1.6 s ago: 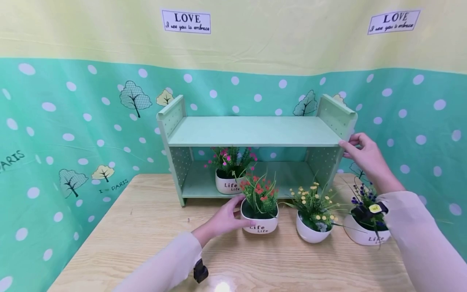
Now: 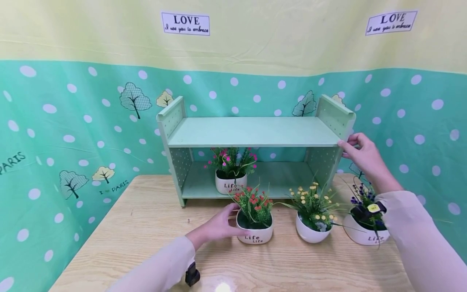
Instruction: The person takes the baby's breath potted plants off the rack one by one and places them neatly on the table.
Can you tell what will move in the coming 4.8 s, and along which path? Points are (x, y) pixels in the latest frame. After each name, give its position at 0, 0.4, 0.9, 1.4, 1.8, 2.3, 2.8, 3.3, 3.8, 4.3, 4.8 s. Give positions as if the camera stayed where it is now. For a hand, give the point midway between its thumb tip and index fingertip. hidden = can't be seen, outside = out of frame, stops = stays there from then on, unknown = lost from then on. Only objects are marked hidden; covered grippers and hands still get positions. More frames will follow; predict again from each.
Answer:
white pot with pink flowers: (231, 174) (231, 174) (231, 174) (231, 174) (231, 174) (231, 173) (231, 173) (231, 175) (226, 177) (221, 180) (214, 184)
left hand: (242, 219) (232, 207) (221, 191) (213, 181) (216, 176) (220, 174) (221, 174) (222, 176) (215, 179) (207, 183) (199, 188)

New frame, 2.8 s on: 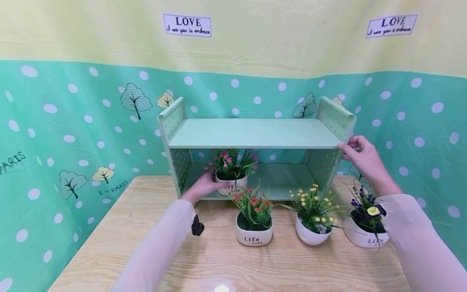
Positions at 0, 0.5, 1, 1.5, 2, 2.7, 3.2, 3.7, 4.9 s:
white pot with pink flowers: (231, 174) (231, 176) (226, 178) (221, 181) (214, 185) (199, 194) (194, 204) (194, 215) (192, 218)
left hand: (221, 175) (222, 177) (215, 180) (207, 184) (199, 189) (185, 200) (180, 211) (176, 220) (172, 223)

